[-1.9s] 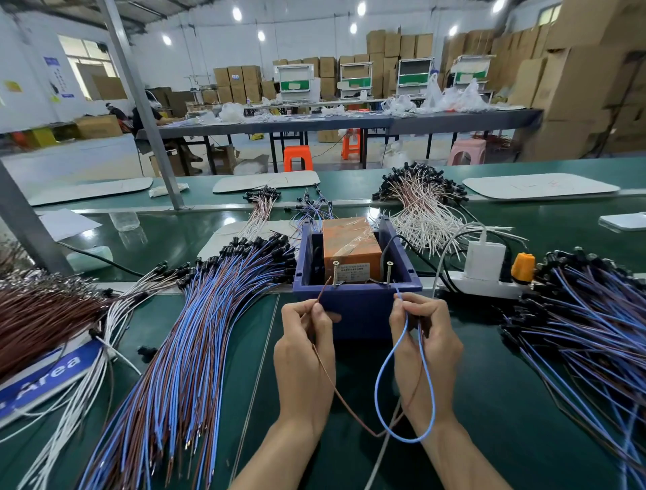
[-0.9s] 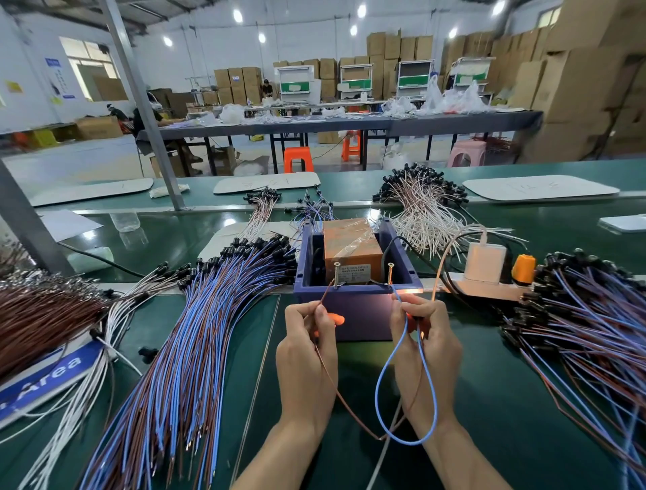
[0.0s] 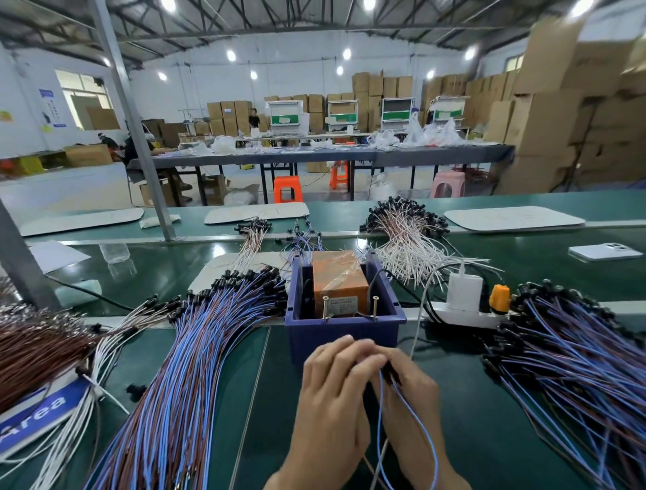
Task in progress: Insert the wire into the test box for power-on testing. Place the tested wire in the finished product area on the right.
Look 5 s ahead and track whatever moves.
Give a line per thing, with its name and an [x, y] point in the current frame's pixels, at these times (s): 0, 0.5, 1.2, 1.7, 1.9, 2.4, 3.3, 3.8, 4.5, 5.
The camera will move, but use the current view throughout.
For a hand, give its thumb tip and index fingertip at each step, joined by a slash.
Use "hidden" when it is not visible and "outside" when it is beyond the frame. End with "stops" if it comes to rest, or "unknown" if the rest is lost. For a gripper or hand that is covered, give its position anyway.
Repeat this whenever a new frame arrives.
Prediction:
blue and brown wire with black socket: [406, 406] [422, 418] [427, 381] [556, 287] [559, 258] [619, 303] hidden hidden hidden hidden
left hand: [358, 378]/[382, 352] [344, 410]/[371, 398] [446, 332]/[449, 338] [563, 272]/[569, 277] [534, 197]/[531, 205] [557, 252]/[564, 261] [342, 382]/[339, 400] [187, 324]/[188, 341] [215, 313]/[207, 320] [207, 302]/[211, 312]

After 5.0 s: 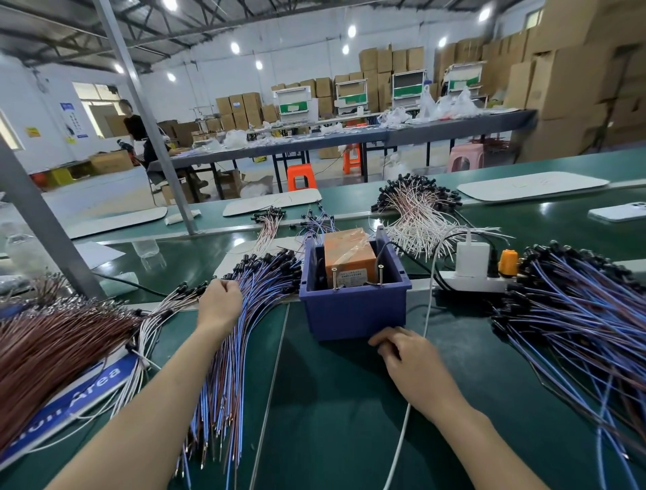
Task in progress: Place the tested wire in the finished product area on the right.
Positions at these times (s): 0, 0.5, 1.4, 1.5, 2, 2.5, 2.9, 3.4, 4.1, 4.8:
blue and brown wire with black socket: hidden hidden [235, 280] [232, 280] [229, 253] [429, 385] [420, 384] [415, 399] [410, 398] [402, 408]
left hand: [230, 282]/[234, 291] [253, 284]/[247, 301] [227, 248]/[237, 255] [228, 250]/[236, 257] [229, 220]/[239, 222] [427, 392]/[427, 386] [339, 347]/[340, 359] [350, 331]/[349, 332] [370, 351]/[357, 333] [350, 368]/[350, 363]
right hand: [384, 343]/[368, 344] [384, 343]/[369, 345] [385, 342]/[369, 343] [385, 343]/[369, 343] [385, 333]/[379, 311] [410, 317]/[406, 326] [509, 304]/[474, 333] [372, 331]/[353, 327] [364, 363]/[349, 361] [355, 367]/[341, 336]

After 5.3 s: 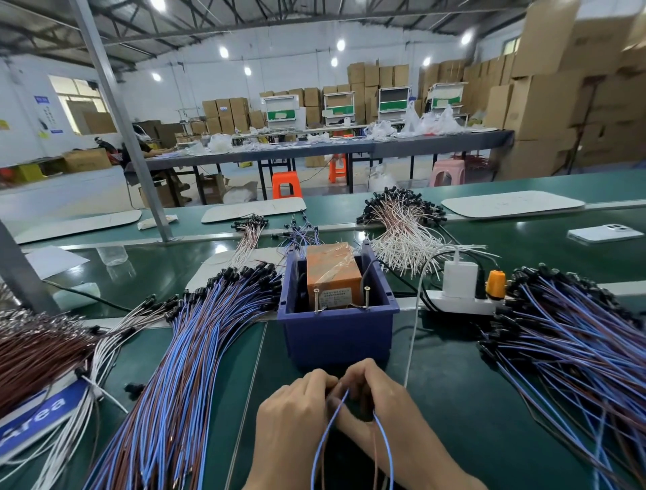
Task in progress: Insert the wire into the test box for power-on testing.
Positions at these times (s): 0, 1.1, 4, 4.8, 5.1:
blue and brown wire with black socket: [385, 445] [383, 407] [388, 394] [380, 437] [389, 379]
left hand: [335, 402]/[332, 400] [309, 328]/[307, 334] [314, 327]/[311, 331] [222, 378]/[230, 351] [392, 371]/[380, 372]
right hand: [325, 408]/[339, 393] [373, 319]/[383, 327] [377, 314]/[380, 313] [371, 371]/[354, 352] [374, 326]/[367, 304]

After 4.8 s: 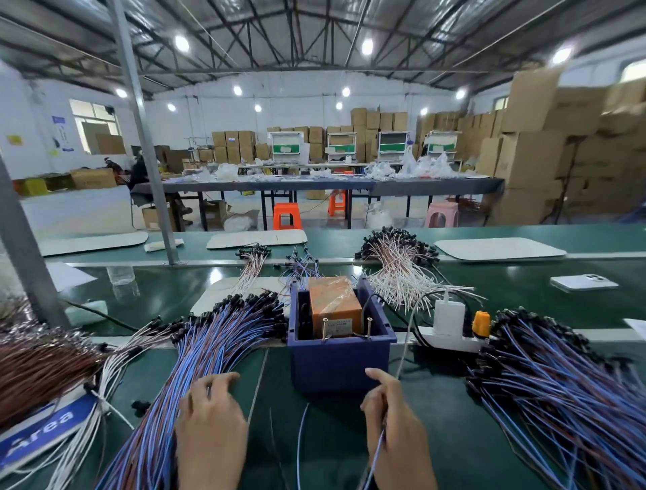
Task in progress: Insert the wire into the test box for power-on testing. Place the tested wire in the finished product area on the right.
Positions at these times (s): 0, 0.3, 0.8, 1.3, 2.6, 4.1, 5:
blue and brown wire with black socket: [374, 460] [384, 404] [440, 280] [550, 302] hidden hidden hidden
left hand: [229, 398]/[237, 373] [389, 391]/[378, 393] [430, 236]/[430, 244] [485, 255]/[492, 263] [291, 366]/[308, 370] [203, 332]/[198, 335] [378, 413]/[376, 426]
right hand: [367, 398]/[354, 378] [372, 355]/[367, 335] [460, 282]/[427, 268] [628, 347]/[595, 344] [372, 374]/[376, 351] [377, 366]/[379, 348] [391, 358]/[401, 342]

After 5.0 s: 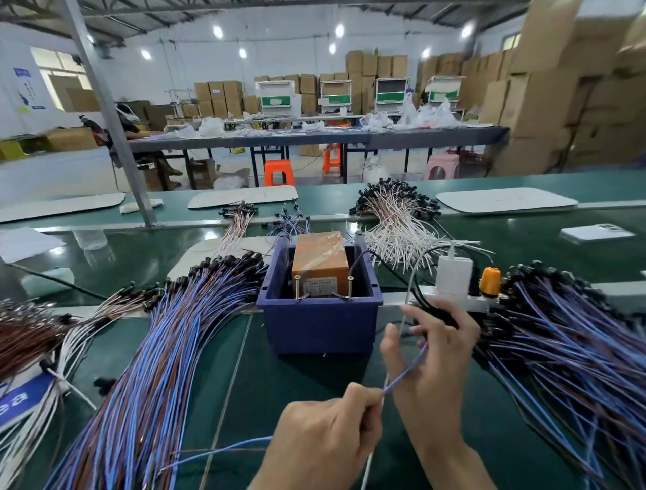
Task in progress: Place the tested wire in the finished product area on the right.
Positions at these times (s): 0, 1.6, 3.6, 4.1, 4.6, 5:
blue and brown wire with black socket: [384, 392] [384, 455] hidden hidden hidden [353, 451]
left hand: [372, 392]/[370, 406] [334, 368]/[339, 352] unknown
right hand: [388, 327]/[400, 307] [323, 372]/[311, 365] unknown

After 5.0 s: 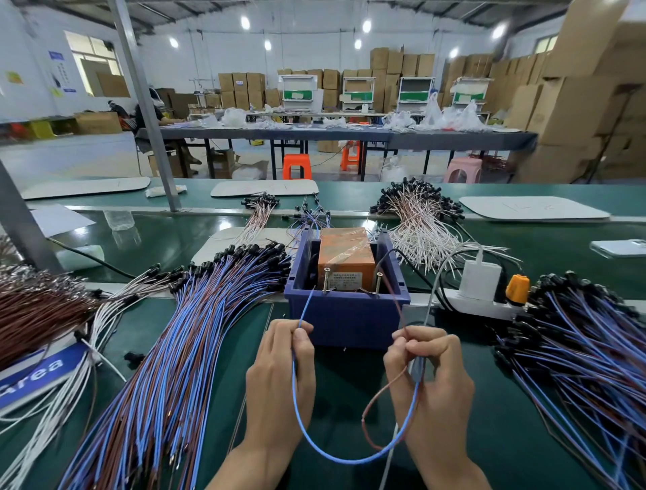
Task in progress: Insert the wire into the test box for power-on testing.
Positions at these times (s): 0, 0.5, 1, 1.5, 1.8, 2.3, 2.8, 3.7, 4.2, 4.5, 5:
blue and brown wire with black socket: [378, 445] [376, 442] [377, 445] [376, 446] [375, 448] [375, 451] [374, 451] [367, 449] [377, 444] [403, 437] [595, 338]
left hand: [298, 332]/[311, 334] [303, 331]/[314, 329] [305, 330]/[315, 329] [306, 330]/[316, 330] [307, 330]/[317, 328] [308, 329]/[318, 330] [308, 327]/[319, 329] [294, 329]/[308, 322] [305, 349]/[311, 338] [308, 339]/[316, 323] [643, 337]/[615, 328]
right hand: [398, 343]/[413, 350] [386, 356]/[403, 363] [397, 360]/[408, 375] [393, 359]/[408, 376] [392, 361]/[405, 377] [394, 360]/[406, 378] [392, 360]/[405, 379] [388, 357]/[401, 371] [432, 368]/[429, 348] [466, 348]/[466, 325] [563, 287]/[562, 196]

